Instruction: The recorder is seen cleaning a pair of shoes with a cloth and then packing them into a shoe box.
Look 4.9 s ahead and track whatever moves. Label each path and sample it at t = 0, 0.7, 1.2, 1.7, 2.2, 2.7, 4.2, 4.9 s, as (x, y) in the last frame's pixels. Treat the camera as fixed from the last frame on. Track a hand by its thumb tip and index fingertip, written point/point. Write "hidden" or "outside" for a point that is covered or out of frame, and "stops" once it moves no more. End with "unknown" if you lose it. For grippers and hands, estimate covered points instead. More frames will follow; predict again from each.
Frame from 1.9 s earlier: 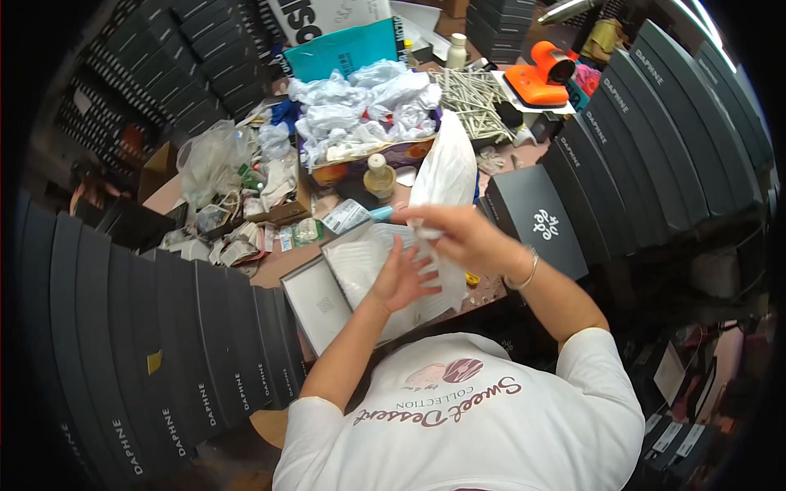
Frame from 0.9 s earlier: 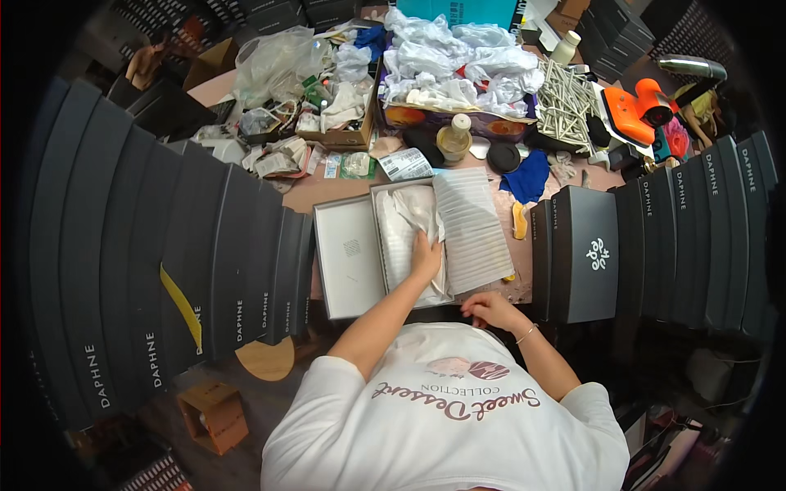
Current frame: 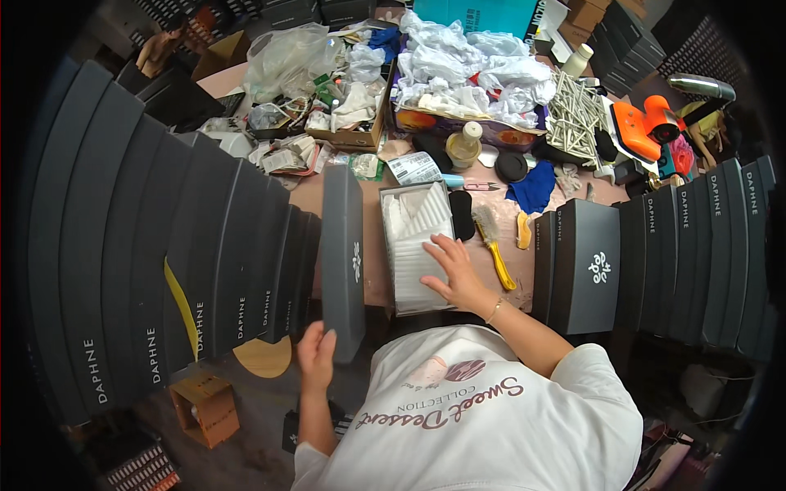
dark gray shoe box: (418, 248) (416, 258) (375, 312) (380, 447) outside outside outside (249, 485)
gray box lid with large white logo: (343, 261) (414, 250) (377, 289) (358, 419) (364, 485) (365, 476) outside (253, 480)
left hand: (340, 327)/(347, 318) (389, 294)/(385, 288) (385, 293)/(399, 284) (378, 371)/(405, 348) (405, 406)/(420, 376) (416, 399)/(432, 369) (408, 410)/(422, 382) (347, 429)/(360, 410)
right hand: (425, 283)/(425, 245) (444, 248)/(452, 238) (454, 255)/(450, 244) (430, 281)/(417, 291) (418, 296)/(393, 275) (435, 288)/(403, 264) (438, 289)/(405, 265) (447, 277)/(420, 245)

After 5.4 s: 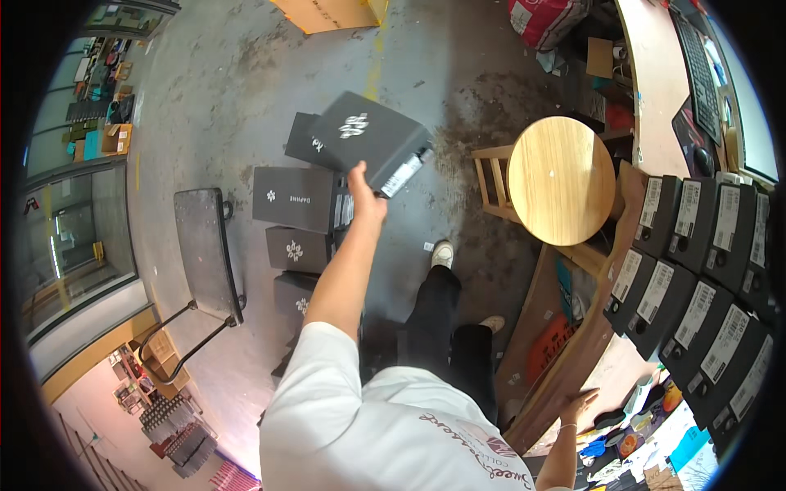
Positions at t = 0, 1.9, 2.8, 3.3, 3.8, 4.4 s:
dark gray shoe box: (375, 150) outside hidden hidden hidden hidden
gray box lid with large white logo: (365, 135) outside hidden hidden hidden hidden
dark gray shoe box: hidden hidden (631, 467) (618, 423) (613, 396) (619, 386)
gray Daphne box lid with small logo: hidden hidden (657, 470) (635, 431) (616, 405) (619, 394)
lilac paper note: hidden hidden (661, 458) (636, 417) (601, 386) (629, 369)
left hand: (360, 163)/(364, 161) (490, 302)/(490, 298) (679, 423)/(666, 429) (657, 389)/(633, 395) (597, 375)/(625, 378) (641, 368)/(641, 364)

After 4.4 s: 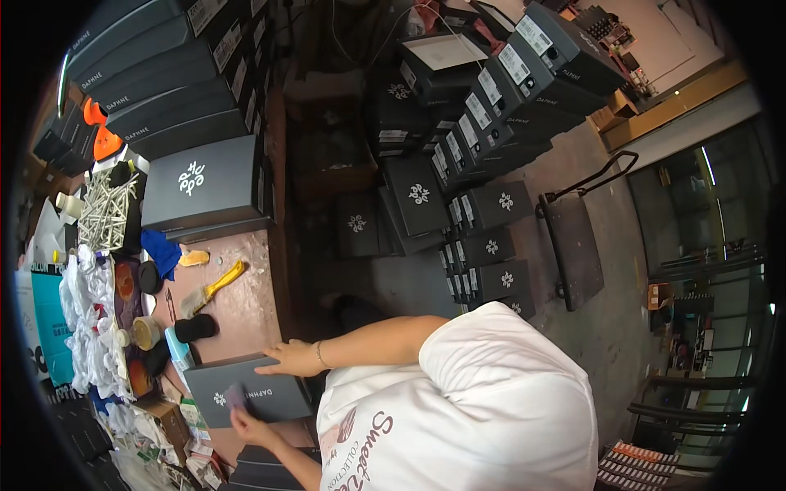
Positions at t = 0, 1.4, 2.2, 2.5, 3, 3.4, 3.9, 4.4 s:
dark gray shoe box: (249, 393) (249, 393) (241, 392) (237, 391) (235, 372) stops
gray Daphne box lid with small logo: (248, 393) (248, 393) (238, 391) (221, 393) (261, 424) (256, 428) stops
lilac paper note: (236, 398) (311, 147) hidden hidden hidden hidden hidden hidden
beige pointed shoe: hidden hidden hidden hidden (241, 361) (230, 359) (226, 362) (197, 370)
striped tissue sheet: hidden hidden hidden hidden (225, 384) (208, 378) stops
left hand: (233, 411)/(228, 407) (248, 372)/(235, 374) (242, 417)/(253, 417) (235, 422)/(242, 416) (221, 403)/(211, 399) (247, 378)/(223, 369) (248, 390)/(223, 388) (246, 398)/(224, 397)
right hand: (296, 369)/(259, 371) (316, 148)/(333, 137) (238, 374)/(247, 359) (202, 370)/(216, 364) (281, 413)/(278, 409) (248, 389)/(244, 383) (241, 376)/(227, 363) (215, 371)/(202, 350)

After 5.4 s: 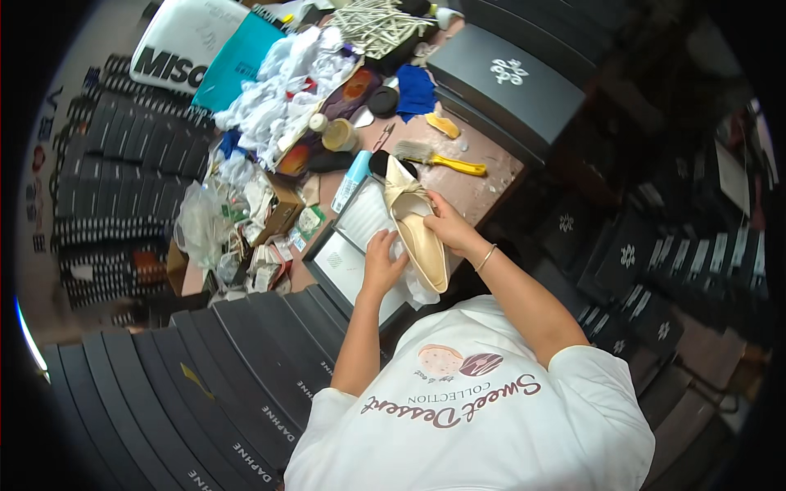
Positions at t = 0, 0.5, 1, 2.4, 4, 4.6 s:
dark gray shoe box: (378, 227) (378, 227) (378, 227) (378, 227) (373, 242) (398, 231)
beige pointed shoe: (415, 231) (436, 159) (449, 140) stops
white shoe dust bag: (415, 282) (390, 253) (329, 270) stops
striped tissue sheet: (366, 218) (366, 218) (384, 227) (401, 191) (400, 168) (417, 178)
left hand: (402, 253)/(394, 233) (357, 268)/(351, 263) (389, 242)/(373, 238) (412, 255)/(405, 245) (330, 254)/(353, 242) (371, 270)/(366, 263)
right hand: (424, 221)/(419, 191) (433, 145)/(427, 121) (422, 250)/(425, 250) (430, 187)/(418, 169) (411, 220)/(413, 218) (413, 231)/(420, 207)

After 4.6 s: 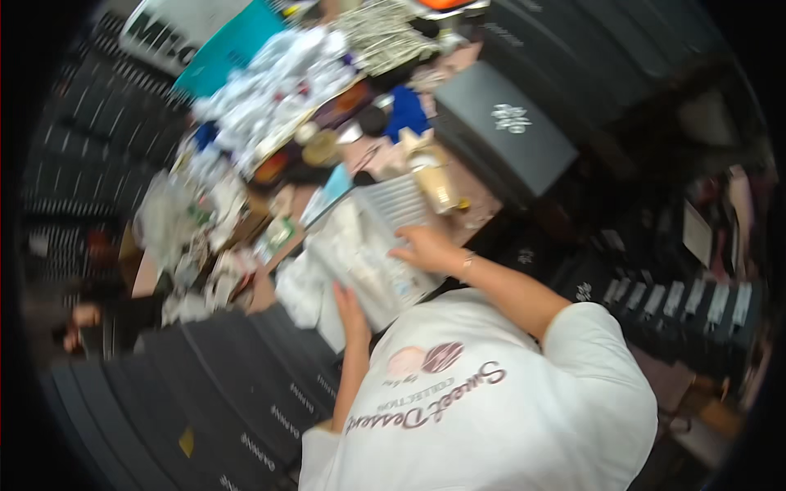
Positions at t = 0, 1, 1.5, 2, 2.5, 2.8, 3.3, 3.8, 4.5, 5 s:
dark gray shoe box: (375, 258) (342, 270) stops
beige pointed shoe: hidden (272, 274) (383, 307) (294, 319) (294, 336) (306, 342) (317, 337) (303, 336) (312, 335) (307, 341)
white shoe dust bag: (362, 252) (333, 294) (381, 309) (273, 303) stops
striped tissue sheet: (403, 209) (383, 233) stops
crumpled paper wad: hidden hidden hidden (326, 280) (338, 264) (320, 246) stops
crumpled paper wad: hidden hidden hidden hidden hidden hidden (350, 256) (350, 256) (350, 256) (361, 242)
left hand: (342, 293)/(336, 285) (330, 285)/(343, 265) (345, 340)/(339, 319) (331, 289)/(344, 271) (320, 313)/(342, 290) (333, 309)/(352, 287) (343, 305)/(361, 285) (347, 299)/(358, 286) (351, 309)/(349, 299) (344, 318)/(355, 305)
right hand: (391, 260)/(397, 235) (371, 328)/(360, 318) (464, 261)/(445, 252) (391, 297)/(385, 282) (352, 274)/(339, 254) (358, 293)/(355, 288) (367, 284)/(367, 278) (360, 297)/(369, 301) (342, 290)/(322, 280) (366, 255)/(357, 238)

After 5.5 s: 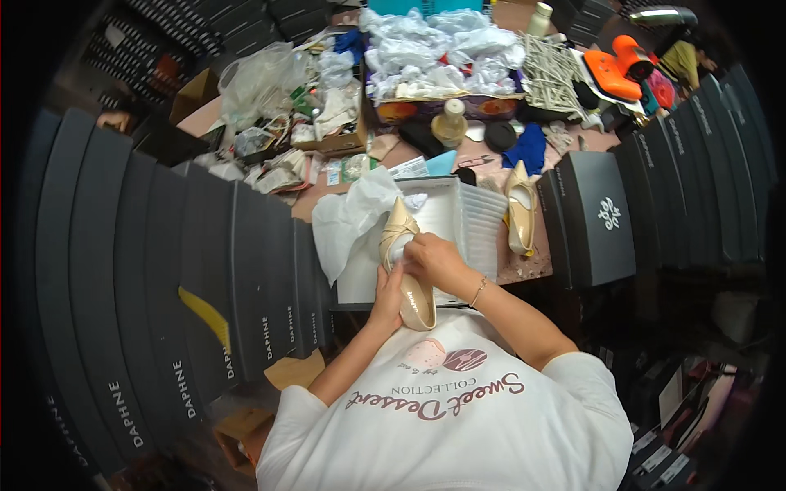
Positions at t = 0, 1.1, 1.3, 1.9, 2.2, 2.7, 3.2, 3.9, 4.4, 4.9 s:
beige pointed shoe: (521, 210) (516, 211) (425, 251) (381, 262) (401, 277) (397, 268) (401, 269) (404, 272) (400, 274) (407, 272)
beige pointed shoe: (408, 266) (378, 242) (420, 255) stops
left hand: (395, 260)/(398, 256) (368, 246)/(363, 232) (389, 236)/(421, 238) (375, 274)/(375, 253) (401, 289)/(392, 269) (400, 278)/(392, 263) (410, 284)/(392, 263) (408, 283)/(397, 265) (406, 285)/(397, 271) (413, 284)/(402, 267)
right hand: (409, 264)/(410, 254) (525, 248)/(524, 220) (461, 280)/(452, 253) (392, 250)/(389, 236) (404, 257)/(402, 246) (431, 241)/(427, 224) (399, 268)/(403, 250) (409, 255)/(400, 238) (401, 251)/(395, 233) (406, 242)/(393, 214)

